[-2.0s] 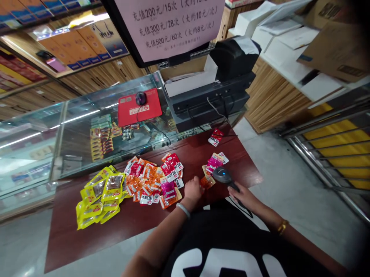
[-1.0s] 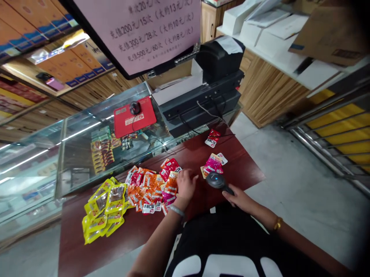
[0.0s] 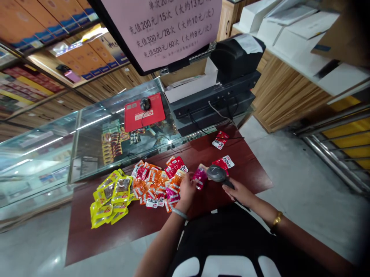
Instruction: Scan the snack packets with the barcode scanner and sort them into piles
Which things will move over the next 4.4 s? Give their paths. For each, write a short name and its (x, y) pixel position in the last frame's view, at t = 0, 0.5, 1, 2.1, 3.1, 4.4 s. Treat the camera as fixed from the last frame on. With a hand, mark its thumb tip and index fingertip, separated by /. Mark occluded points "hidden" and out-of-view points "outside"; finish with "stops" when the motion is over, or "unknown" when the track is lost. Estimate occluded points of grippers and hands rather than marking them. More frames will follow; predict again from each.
handheld barcode scanner: (217, 174) (224, 185) (228, 181) (224, 186) (223, 180) (215, 176)
pink snack packet: (199, 178) (173, 177) (173, 177) hidden hidden hidden
red snack packet: (223, 164) (223, 164) (217, 166) (172, 163) stops
pink snack packet: hidden hidden hidden (221, 171) (205, 165) (176, 165)
left hand: (195, 180)/(192, 174) (211, 171)/(207, 163) (214, 165)/(212, 166) (213, 169)/(214, 162) (200, 172)/(202, 166) (176, 170)/(173, 161)
right hand: (221, 186)/(221, 185) (229, 196)/(228, 193) (234, 194)/(232, 192) (230, 198)/(227, 194) (229, 192)/(233, 195) (221, 186)/(221, 186)

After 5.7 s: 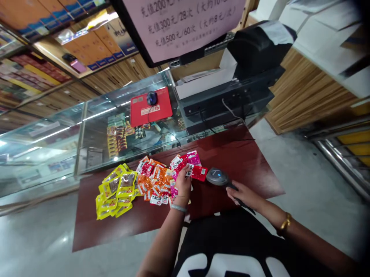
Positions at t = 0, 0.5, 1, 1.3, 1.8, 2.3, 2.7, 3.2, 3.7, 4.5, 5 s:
handheld barcode scanner: (217, 177) (212, 183) (218, 182) (222, 181) (224, 177) (218, 176) (219, 178) (215, 181) (215, 182) (217, 180) (216, 176)
red snack packet: (178, 164) (178, 164) (178, 164) (178, 164) (178, 164) (178, 164) (178, 164) (178, 164) (178, 164) (178, 164) (198, 161)
pink snack packet: (193, 159) (193, 159) (193, 159) (193, 159) (193, 159) (201, 162) (206, 161) (216, 165) stops
red snack packet: (197, 172) (183, 176) (194, 176) (198, 172) (223, 158) stops
left hand: (187, 176)/(189, 168) (174, 183)/(175, 173) (187, 174)/(181, 168) (192, 168)/(188, 164) (207, 164)/(202, 156) (196, 164)/(193, 164) (199, 163)/(200, 164) (185, 162)/(178, 160) (185, 162)/(185, 159) (180, 164)/(178, 166) (194, 162)/(192, 165)
right hand: (226, 188)/(228, 191) (220, 194)/(221, 195) (227, 194)/(229, 196) (231, 192)/(231, 194) (231, 188)/(232, 191) (226, 187)/(226, 189) (227, 190)/(225, 190) (222, 192)/(222, 193) (223, 194)/(220, 191) (224, 191)/(222, 189) (224, 188)/(222, 188)

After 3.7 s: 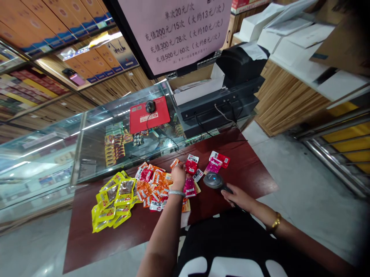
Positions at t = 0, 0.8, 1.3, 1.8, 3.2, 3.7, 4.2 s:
handheld barcode scanner: (214, 181) (215, 179) (214, 175) (219, 174) (219, 174) (217, 173) (220, 167)
red snack packet: (191, 164) (191, 164) (197, 160) (207, 163) (207, 163) hidden hidden
red snack packet: (197, 175) (197, 175) (195, 170) (194, 166) (213, 156) stops
pink snack packet: (189, 185) (189, 185) (189, 185) (189, 185) (202, 185) hidden hidden
left hand: (184, 165)/(184, 163) (179, 167)/(177, 170) (193, 164)/(191, 167) (192, 170)/(189, 163) (196, 186)/(195, 182) unknown
right hand: (221, 191)/(219, 190) (223, 189)/(221, 188) (222, 185)/(221, 186) (226, 183)/(227, 187) (227, 183)/(228, 186) (228, 179)/(225, 181) (229, 175)/(227, 178)

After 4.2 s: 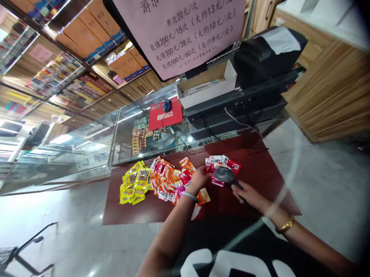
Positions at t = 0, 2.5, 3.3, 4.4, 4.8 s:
handheld barcode scanner: (224, 175) (204, 187) (207, 191) (209, 190) (208, 187)
orange snack packet: (187, 164) (196, 170) (228, 160) stops
red snack packet: hidden (190, 187) (193, 176) (213, 179) (213, 179)
orange snack packet: (203, 197) (203, 197) (203, 197) (198, 185) (201, 181)
right hand: (231, 187)/(231, 189) (205, 200)/(208, 197) (209, 203)/(211, 203) (212, 202)/(213, 202) (211, 200)/(214, 202)

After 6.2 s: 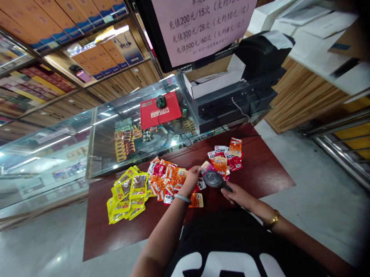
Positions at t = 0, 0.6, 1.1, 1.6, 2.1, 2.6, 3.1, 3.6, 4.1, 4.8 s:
pink snack packet: (206, 169) (222, 164) (222, 164) (222, 164) (222, 164) hidden hidden hidden hidden hidden
orange snack packet: (181, 175) (184, 175) (197, 176) (243, 182) stops
red snack packet: hidden (193, 175) (193, 175) (193, 175) (196, 171) (212, 165) (212, 165) hidden hidden hidden
red snack packet: hidden (198, 184) (198, 184) (198, 184) (198, 184) (198, 184) (194, 174) (204, 164) (212, 165) (212, 165)
orange snack packet: hidden hidden hidden hidden hidden (178, 170) (178, 170) (178, 170) (178, 170) (183, 176)
left hand: (202, 168)/(205, 169) (184, 182)/(177, 178) (201, 181)/(196, 175) unknown

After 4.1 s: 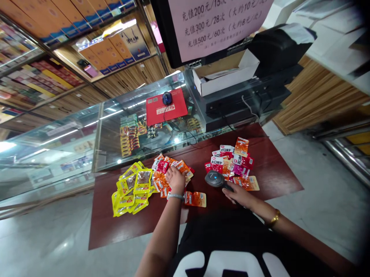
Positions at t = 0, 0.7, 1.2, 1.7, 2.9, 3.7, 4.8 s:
orange snack packet: (184, 169) (187, 174) (204, 163) (222, 162) (222, 162) (222, 162) hidden
orange snack packet: hidden hidden hidden hidden (187, 181) (200, 172) (218, 166)
red snack packet: hidden hidden hidden (194, 178) (194, 178) hidden (198, 169)
left hand: (186, 171)/(176, 169) (187, 172)/(183, 170) (206, 166)/(205, 164) (187, 176)/(181, 167) (186, 173)/(185, 173) (196, 167)/(197, 169) (197, 167)/(196, 168)

